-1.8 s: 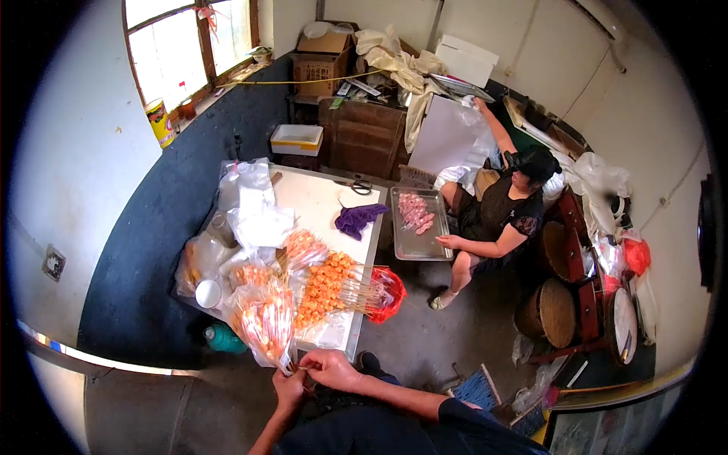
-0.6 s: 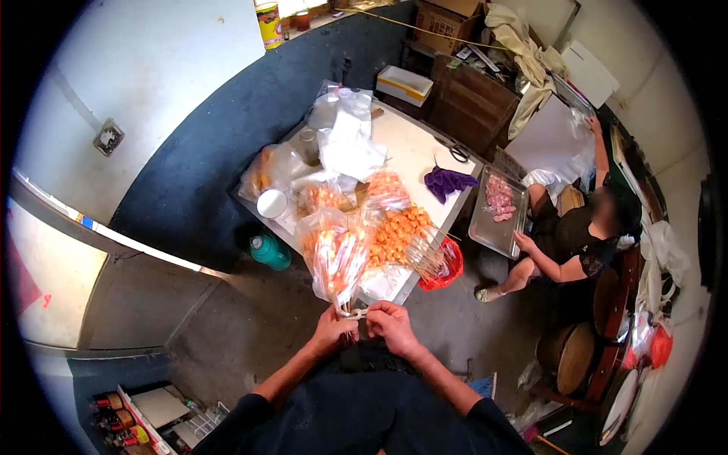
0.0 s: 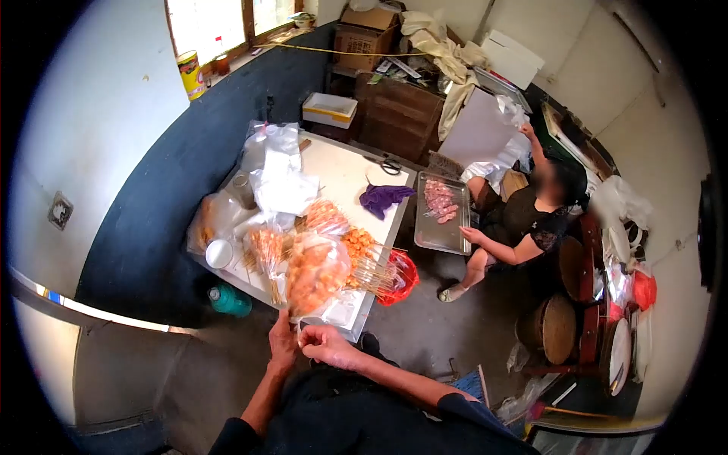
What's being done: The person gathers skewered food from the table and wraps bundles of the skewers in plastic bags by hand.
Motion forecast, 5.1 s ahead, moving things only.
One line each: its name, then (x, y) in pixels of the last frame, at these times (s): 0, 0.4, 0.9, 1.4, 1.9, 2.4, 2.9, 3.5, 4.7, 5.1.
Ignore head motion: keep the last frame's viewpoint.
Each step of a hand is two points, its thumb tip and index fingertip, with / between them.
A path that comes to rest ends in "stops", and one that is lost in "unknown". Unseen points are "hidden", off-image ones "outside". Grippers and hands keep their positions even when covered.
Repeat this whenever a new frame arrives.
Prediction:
bagged bundle of orange meat skewers: (315, 276) (347, 289) (358, 279) (275, 279) (231, 236) (244, 242) stops
clear plastic bag: (284, 190) (284, 190) (284, 190) (284, 190) (284, 190) (284, 190) (284, 190) (286, 192) (283, 237) (310, 239)
left hand: (300, 325)/(294, 312) (322, 329)/(311, 325) (340, 320)/(332, 315) (285, 315)/(282, 323) (236, 262)/(236, 270) (251, 270)/(246, 270) (254, 241)/(252, 237) (274, 208)/(271, 208) (240, 229)/(251, 222) (299, 258)/(304, 257)
right hand: (303, 350)/(302, 347) (321, 346)/(322, 343) (341, 333)/(341, 331) (344, 341)/(338, 337) (324, 324)/(323, 321) (335, 323)/(334, 322) (341, 326)/(341, 324) (353, 342)/(353, 340) (328, 253)/(319, 255) (363, 247)/(358, 251)

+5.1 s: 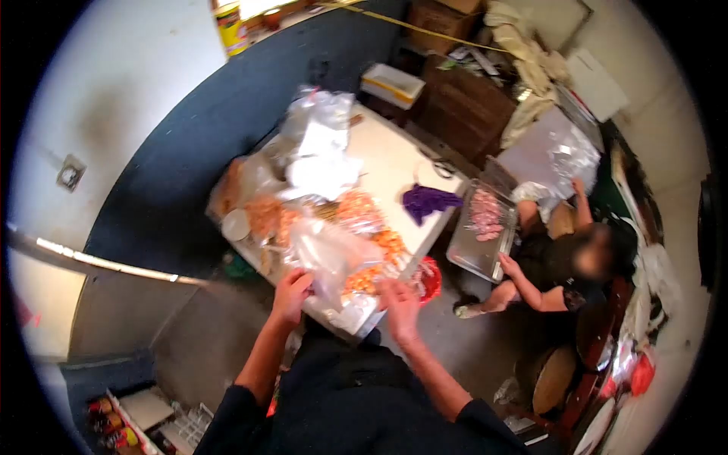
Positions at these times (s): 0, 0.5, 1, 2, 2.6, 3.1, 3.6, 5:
clear plastic bag: (329, 256) (363, 325) (346, 339) (318, 359) (325, 365) (325, 360) (301, 352) (334, 357)
left hand: (311, 275)/(317, 274) (360, 331)/(362, 335) (330, 347)/(328, 347) (314, 354)/(315, 352) (328, 358)/(320, 365) (294, 351)/(289, 353) (243, 333)/(243, 331) (298, 350)/(289, 343)
right hand: (385, 284)/(379, 285) (378, 339)/(376, 338) (349, 356)/(349, 361) (322, 364)/(322, 348) (324, 373)/(324, 365) (351, 362)/(356, 365) (369, 362)/(376, 364) (385, 357)/(386, 357)

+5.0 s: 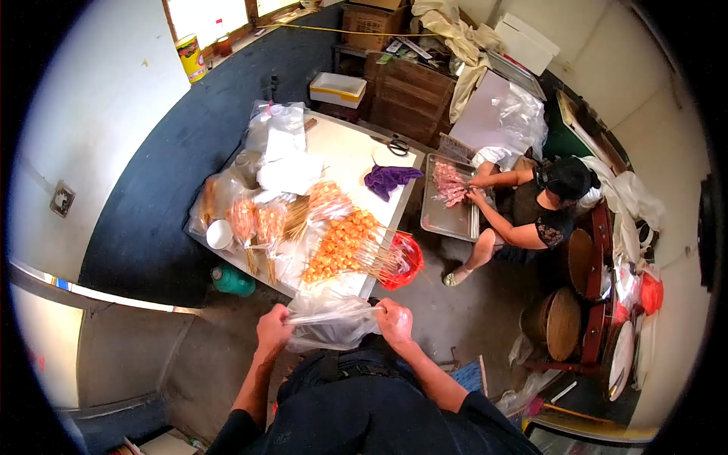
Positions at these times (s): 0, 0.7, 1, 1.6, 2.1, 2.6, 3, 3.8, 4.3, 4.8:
clear plastic bag: (331, 321) (293, 233) (282, 298) (341, 330) (381, 299) (371, 300) (377, 285) (373, 299) (367, 298) (366, 298)
left hand: (296, 322)/(286, 317) (236, 240)/(237, 227) (284, 344)/(287, 341) (360, 313)/(355, 321) (375, 261)/(380, 270) (372, 255)/(372, 263) (369, 250)/(370, 252) (375, 264)/(375, 268) (378, 263)/(379, 265) (376, 281)/(376, 287)
right hand: (380, 307)/(381, 308) (373, 228)/(365, 218) (341, 292)/(336, 288) (393, 269)/(394, 255) (390, 240)/(395, 230) (384, 255)/(387, 262) (382, 256)/(382, 261) (382, 276)/(381, 273) (368, 266)/(370, 271) (366, 263)/(367, 265)

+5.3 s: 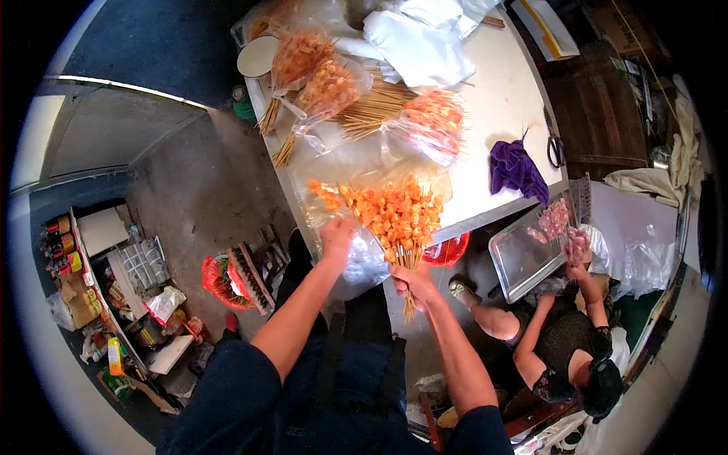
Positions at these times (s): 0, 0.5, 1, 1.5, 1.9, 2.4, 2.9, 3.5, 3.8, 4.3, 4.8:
large bunch of orange meat skewers: (398, 218) (397, 225) (393, 216) (377, 202) (355, 190) (363, 185) (356, 153) (362, 210) (385, 195) (397, 195) (361, 207)
clear plastic bag: (361, 263) (350, 299) (351, 298) (419, 322) (422, 288) (360, 307) (326, 272) (343, 263) (352, 266) (355, 271) (421, 320)
left hand: (350, 222)/(353, 229) (390, 274)/(392, 278) (397, 275)/(407, 276) (415, 234)/(441, 253) (394, 213)/(424, 223) (389, 272)/(395, 257) (363, 227)/(363, 209) (358, 219)/(359, 200) (369, 227)/(372, 204) (426, 272)/(432, 265) (414, 246)/(428, 236)
right hand: (392, 270)/(397, 268) (390, 279)/(394, 275) (397, 280)/(397, 273) (417, 247)/(425, 252) (410, 232)/(416, 236) (372, 266)/(386, 250) (350, 209)/(374, 187) (359, 222)/(365, 205) (359, 220)/(368, 201) (410, 271)/(408, 259) (424, 266)/(430, 258)

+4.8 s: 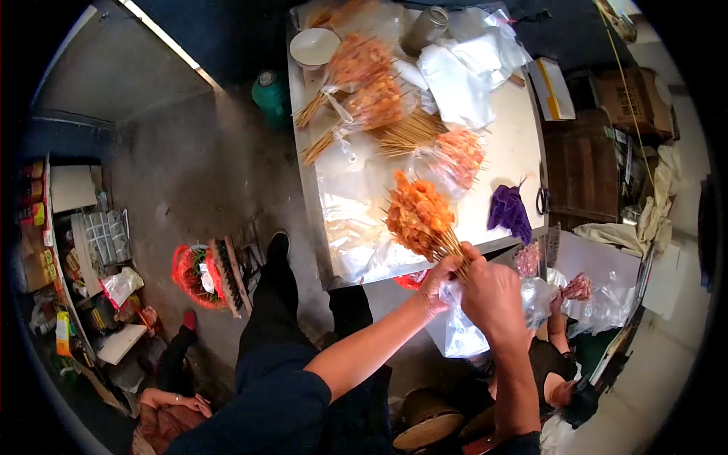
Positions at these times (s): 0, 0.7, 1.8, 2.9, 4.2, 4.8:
large bunch of orange meat skewers: (422, 218) (380, 217) (440, 224) (468, 304) (389, 275) (385, 269)
clear plastic bag: (461, 325) (400, 313) (376, 316) (274, 309) (219, 256) (209, 248)
left hand: (462, 259)/(471, 253) (411, 244)/(419, 247) (460, 302)/(463, 287) (289, 334)/(292, 327) (196, 194)/(195, 193) (189, 119)/(207, 110)
right hand: (472, 277)/(475, 271) (425, 274)/(426, 250) (440, 316)/(456, 280) (384, 388)/(391, 378) (314, 352)/(324, 353) (311, 349)/(324, 344)

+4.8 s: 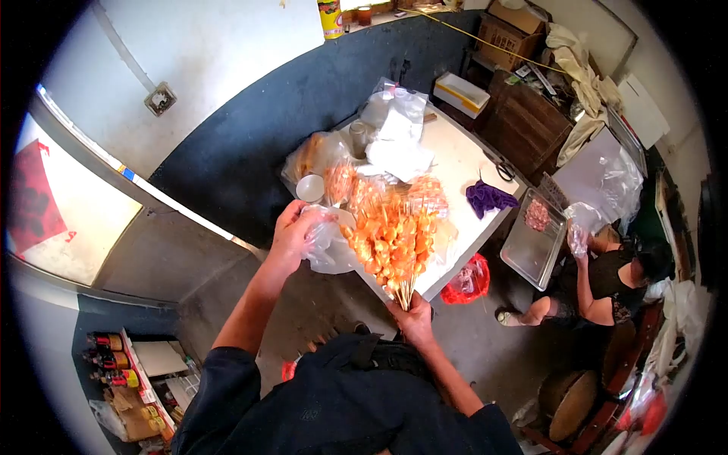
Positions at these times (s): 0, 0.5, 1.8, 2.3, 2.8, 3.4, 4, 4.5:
large bunch of orange meat skewers: (394, 245) (375, 272) (369, 284) (386, 286) (387, 288) (388, 277) (387, 254) (401, 240)
clear plastic bag: (331, 242) (324, 229) (336, 247) (344, 251) (350, 269) (376, 261) (387, 243) (396, 223)
left hand: (317, 212)/(318, 211) (326, 193)/(323, 190) (352, 243)/(352, 240) (320, 284)/(317, 279) (341, 275)/(345, 278) (382, 307)/(388, 291) (353, 261)/(349, 251) (343, 241)/(340, 233)
right hand: (388, 301)/(394, 298) (397, 318)/(407, 312) (410, 326)/(413, 313) (401, 336)/(410, 328) (397, 338)/(405, 331) (391, 328)/(395, 328) (391, 317)/(393, 318) (404, 313)/(398, 311)

